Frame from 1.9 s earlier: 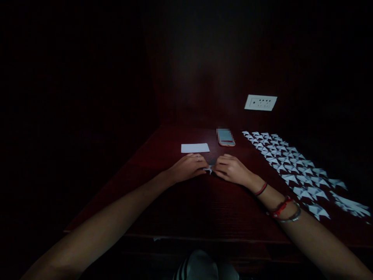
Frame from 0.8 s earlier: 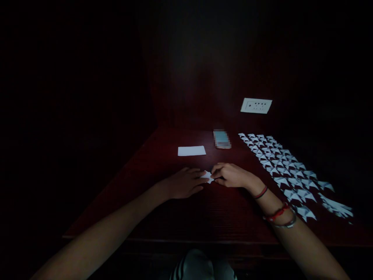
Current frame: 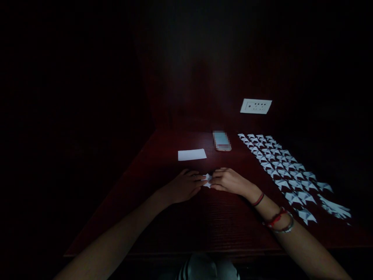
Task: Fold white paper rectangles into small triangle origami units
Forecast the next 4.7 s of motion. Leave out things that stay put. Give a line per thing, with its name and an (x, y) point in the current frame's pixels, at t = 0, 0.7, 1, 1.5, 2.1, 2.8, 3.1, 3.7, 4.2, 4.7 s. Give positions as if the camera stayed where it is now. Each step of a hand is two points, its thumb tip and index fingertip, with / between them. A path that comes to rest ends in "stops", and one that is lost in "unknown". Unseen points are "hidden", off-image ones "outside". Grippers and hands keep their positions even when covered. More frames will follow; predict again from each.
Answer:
left hand: (201, 190)/(209, 184) (199, 191)/(208, 184) (199, 191)/(208, 183) (199, 191)/(209, 185) (197, 191)/(210, 185) (197, 188)/(210, 185) (196, 187)/(210, 185) (198, 184)/(208, 183) (194, 181)/(208, 179) (190, 180)/(208, 177)
right hand: (213, 189)/(210, 185) (211, 186)/(211, 185) (212, 183)/(210, 184) (213, 182)/(210, 184) (213, 182)/(211, 183) (216, 182)/(211, 180) (218, 184)/(209, 186) (219, 181)/(211, 179) (217, 180)/(209, 178) (214, 182)/(210, 181)

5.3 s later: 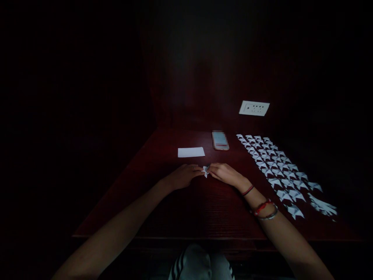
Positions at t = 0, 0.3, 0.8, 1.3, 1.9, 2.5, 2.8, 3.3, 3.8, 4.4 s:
right hand: (210, 174)/(209, 174) (210, 171)/(208, 173) (207, 169)/(208, 172) (212, 172)/(208, 172) (212, 177)/(206, 177) (215, 172)/(209, 173) (210, 167)/(208, 162) (208, 169)/(206, 167) (209, 172)/(206, 174) (212, 173)/(207, 176)

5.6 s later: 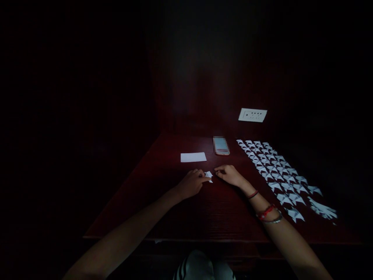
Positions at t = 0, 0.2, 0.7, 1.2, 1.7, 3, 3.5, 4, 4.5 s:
small folded white origami unit: (209, 177) (208, 177) (210, 170) (214, 177) (217, 177) (316, 202) (310, 218) stops
left hand: (201, 183)/(212, 180) (194, 175)/(205, 171) (187, 170)/(193, 169) (187, 169)/(194, 168) (189, 169)/(197, 167) (258, 193)/(268, 188) (187, 164)/(186, 154) (186, 161)/(185, 152) (184, 156)/(184, 151)
right hand: (218, 172)/(214, 170) (213, 174)/(213, 168) (211, 177)/(210, 161) (217, 181)/(217, 175) (221, 182)/(220, 176) (311, 206)/(300, 197) (209, 166)/(206, 156) (196, 161)/(194, 156) (197, 159)/(194, 158)

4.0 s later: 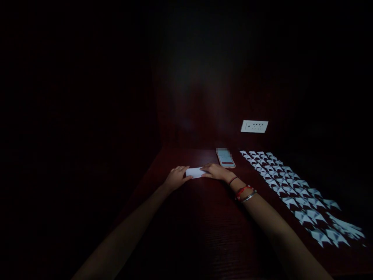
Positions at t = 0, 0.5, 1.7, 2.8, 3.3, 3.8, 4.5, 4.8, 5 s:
single white paper sheet: hidden hidden hidden (199, 173) (215, 188) (219, 193) (221, 193) (223, 200) (224, 200)
left hand: (192, 176)/(190, 167) (189, 171)/(190, 165) (193, 180)/(195, 168) (193, 178)/(191, 161) (192, 175)/(191, 167) (212, 200)/(215, 190) (212, 198)/(215, 190) (212, 204)/(217, 198) (213, 205)/(219, 199)
right hand: (203, 176)/(200, 171) (204, 174)/(200, 173) (205, 177)/(204, 176) (207, 166)/(205, 166) (226, 190)/(220, 188) (229, 197)/(222, 186) (223, 191)/(222, 187) (224, 189)/(222, 184) (226, 184)/(223, 180)

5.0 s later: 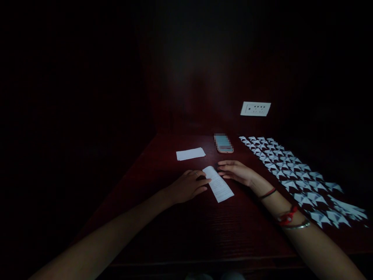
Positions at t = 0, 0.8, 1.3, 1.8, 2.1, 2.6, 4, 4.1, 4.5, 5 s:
left hand: (206, 188)/(213, 182) (206, 188)/(211, 181) (203, 183)/(208, 178) (203, 182)/(209, 176) (202, 182)/(208, 177) (201, 182)/(208, 177) (205, 180)/(204, 181) (207, 183)/(206, 181) (210, 194)/(212, 189) (209, 195)/(216, 193)
right hand: (221, 168)/(218, 164) (220, 176)/(211, 174) (221, 179)/(211, 178) (220, 180)/(211, 180) (220, 180)/(210, 180) (216, 177)/(209, 178) (219, 176)/(215, 167) (223, 173)/(221, 163) (226, 177)/(225, 164) (221, 175)/(221, 167)

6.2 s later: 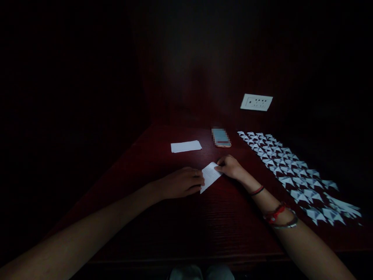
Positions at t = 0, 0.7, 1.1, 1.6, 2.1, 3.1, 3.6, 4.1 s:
single white paper sheet: (210, 175) (205, 174) (202, 176) (202, 176) (202, 177) (204, 177) (201, 177) (201, 174)
left hand: (201, 189)/(207, 186) (196, 183)/(202, 180) (195, 181)/(200, 178) (195, 180)/(203, 171) (194, 180)/(203, 171) (193, 179)/(202, 172) (199, 175)/(200, 171) (197, 165)/(198, 167)
right hand: (217, 168)/(218, 166) (218, 171)/(209, 170) (218, 178)/(205, 175) (217, 180)/(205, 178) (218, 183)/(206, 181) (221, 175)/(217, 179) (212, 172)/(207, 167) (209, 167)/(207, 168)

